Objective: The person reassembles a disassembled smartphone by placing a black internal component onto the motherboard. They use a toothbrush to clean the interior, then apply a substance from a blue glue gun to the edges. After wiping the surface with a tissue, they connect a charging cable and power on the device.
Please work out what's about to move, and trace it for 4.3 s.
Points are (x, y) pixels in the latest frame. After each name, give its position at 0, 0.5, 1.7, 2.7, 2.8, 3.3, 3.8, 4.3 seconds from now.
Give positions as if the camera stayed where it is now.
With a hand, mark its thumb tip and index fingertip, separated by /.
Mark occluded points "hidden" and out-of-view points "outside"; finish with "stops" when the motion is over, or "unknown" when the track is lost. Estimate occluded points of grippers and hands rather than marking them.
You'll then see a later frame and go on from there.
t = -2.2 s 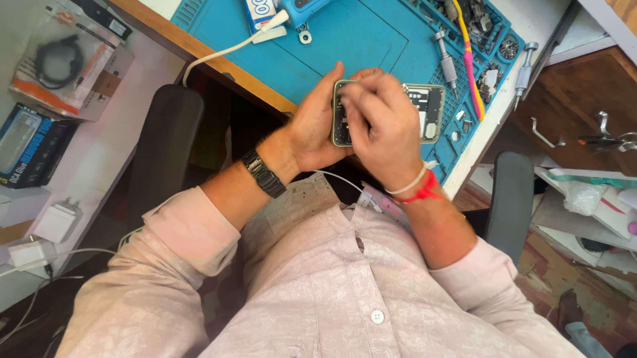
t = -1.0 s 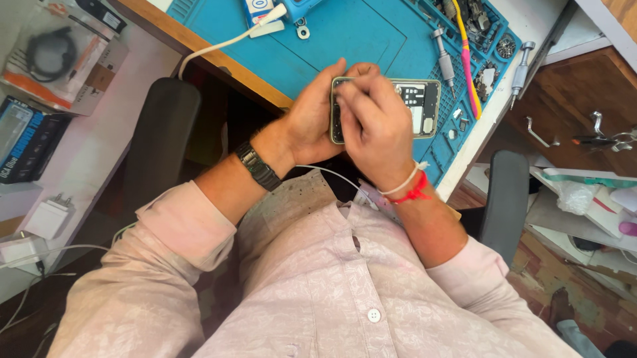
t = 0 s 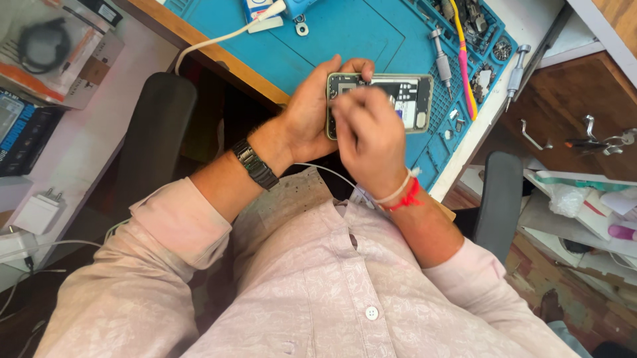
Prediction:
right hand: (338, 114)/(337, 101) (340, 122)/(337, 113) (335, 137)/(330, 128) (340, 126)/(337, 118) (347, 101)/(345, 89) (340, 125)/(334, 110) (342, 82)/(346, 67) (342, 92)/(345, 78)

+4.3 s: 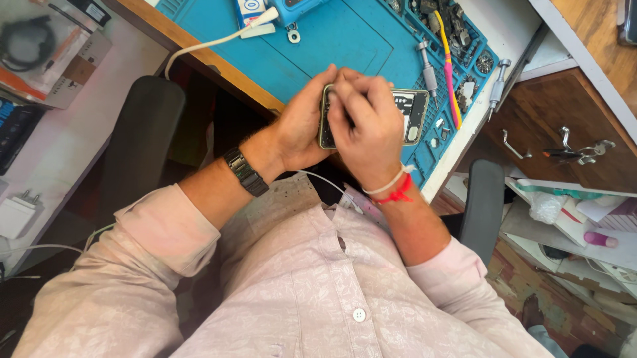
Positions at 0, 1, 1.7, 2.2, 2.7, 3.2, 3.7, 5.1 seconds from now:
opened smartphone with green frame: (374, 117) (380, 120) (379, 127) (367, 148) (366, 144) (367, 145) (367, 146) (377, 148)
left hand: (332, 68)/(368, 85) (326, 51)/(375, 85) (330, 44)/(383, 92) (352, 77)/(389, 124) (349, 79)/(386, 114) (353, 82)/(382, 126) (353, 88)/(386, 120) (351, 74)/(391, 113)
right hand: (334, 97)/(338, 84) (381, 198)/(378, 194) (361, 215)/(364, 189) (344, 136)/(340, 118) (332, 139)/(328, 128) (330, 135)/(328, 126) (330, 143)/(328, 132) (407, 269)/(404, 253)

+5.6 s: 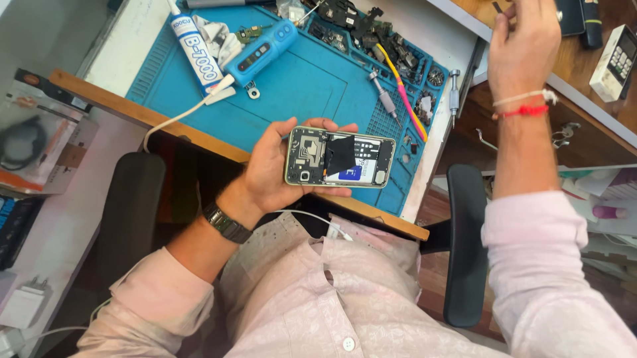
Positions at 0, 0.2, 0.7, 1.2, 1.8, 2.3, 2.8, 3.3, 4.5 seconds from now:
yellow and pink toothbrush: (401, 89) (401, 89) (398, 88) (375, 166) (360, 177) (338, 214) (349, 188) (352, 183) (349, 174)
small flat metal blade: (498, 8) (493, 5) (480, 11) stops
left hand: (293, 115)/(335, 126) (290, 114)/(330, 121) (288, 115)/(329, 122) (293, 115)/(337, 120) (299, 127)/(340, 147) (300, 120)/(332, 146) (293, 122)/(328, 142) (292, 119)/(333, 134) (295, 123)/(329, 141)
right hand: (502, 28)/(506, 17) (510, 26)/(504, 13) (398, 96)/(402, 76) (373, 174)/(364, 140) (360, 200)/(341, 169) (354, 227)/(312, 202) (361, 218)/(325, 197) (355, 194)/(341, 154) (355, 201)/(323, 167)

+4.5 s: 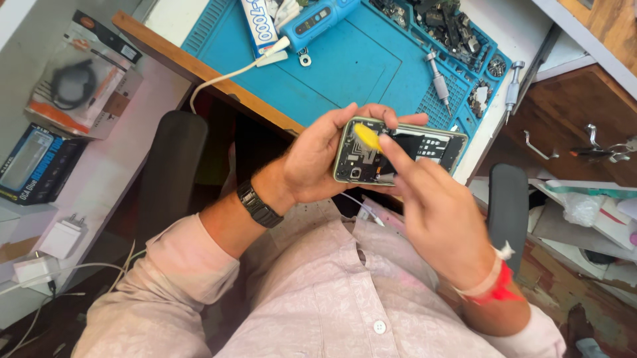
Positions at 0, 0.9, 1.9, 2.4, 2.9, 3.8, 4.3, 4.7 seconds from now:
opened smartphone with green frame: (400, 154) (387, 195) (460, 178) (467, 167) (367, 152) (371, 181) (367, 169) (366, 164)
yellow and pink toothbrush: (406, 166) (365, 74) (582, 184) (606, 190) (429, 171) (378, 175) (375, 198) (438, 173)
left hand: (352, 104)/(387, 127) (371, 135)/(391, 177) (338, 93)/(404, 108) (418, 276)/(438, 218) (317, 87)/(377, 64) (363, 110)/(417, 112) (345, 98)/(397, 105) (325, 85)/(385, 89)
right hand: (402, 194)/(375, 154) (363, 75)/(363, 69) (518, 188)/(511, 181) (546, 190)/(526, 180) (421, 197)/(427, 152) (402, 208)/(353, 169) (396, 215)/(362, 177) (398, 219)/(417, 176)

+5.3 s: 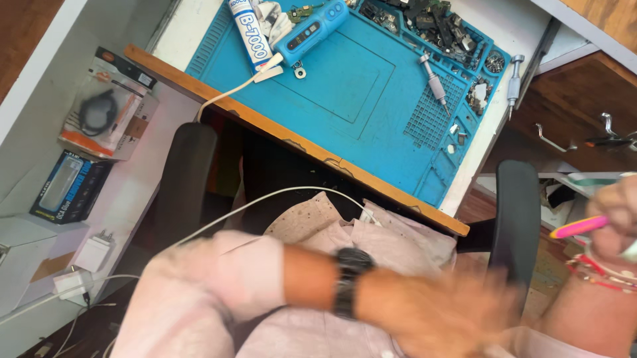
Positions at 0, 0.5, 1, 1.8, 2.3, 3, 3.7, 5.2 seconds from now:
opened smartphone with green frame: (447, 167) (523, 172) (303, 130) (275, 157) (306, 159) (305, 176) (306, 179) (308, 183)
yellow and pink toothbrush: (592, 224) (591, 178) (403, 105) (400, 99) (397, 94) stops
blue corded glue tool with metal tip: (312, 32) (312, 32) (312, 32) (368, 47) (425, 178) (397, 188) (395, 189) (382, 190)
left hand: outside/(518, 330) (229, 124)/(319, 96) (254, 74)/(303, 49) (231, 92)/(290, 93) (284, 93)/(333, 94) (299, 112)/(338, 120) (304, 114)/(341, 125) (308, 121)/(344, 130)
right hand: (596, 210)/(607, 180) (548, 201)/(544, 162) (392, 118)/(408, 88) (365, 64)/outside (425, 165)/(414, 109) (385, 197)/(365, 147) (384, 198)/(365, 150) (373, 199)/(352, 153)

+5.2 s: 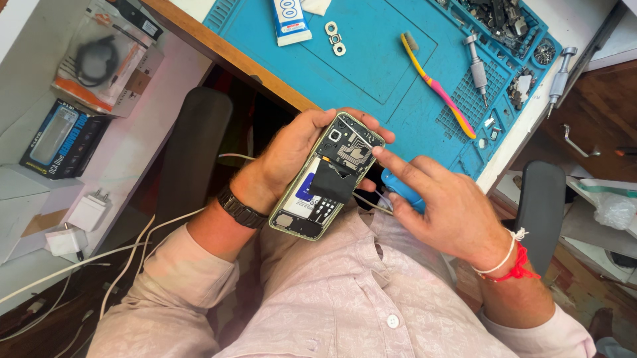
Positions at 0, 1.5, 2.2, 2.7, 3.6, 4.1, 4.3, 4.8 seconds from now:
opened smartphone with green frame: (326, 176) (339, 171) stops
blue corded glue tool with metal tip: (406, 193) (382, 197) (381, 196) (383, 200) (384, 196) (383, 205) (382, 206) (380, 201)
left hand: (333, 108)/(372, 124) (317, 105)/(359, 105) (317, 104)/(360, 107) (319, 106)/(362, 108) (321, 108)/(364, 111) (319, 106)/(362, 108) stops
right hand: (393, 200)/(377, 149) (369, 208)/(358, 149) (368, 204)/(356, 148) (371, 207)/(358, 152) (372, 203)/(359, 148) (369, 213)/(356, 156) (369, 216)/(355, 159) (368, 210)/(355, 155)

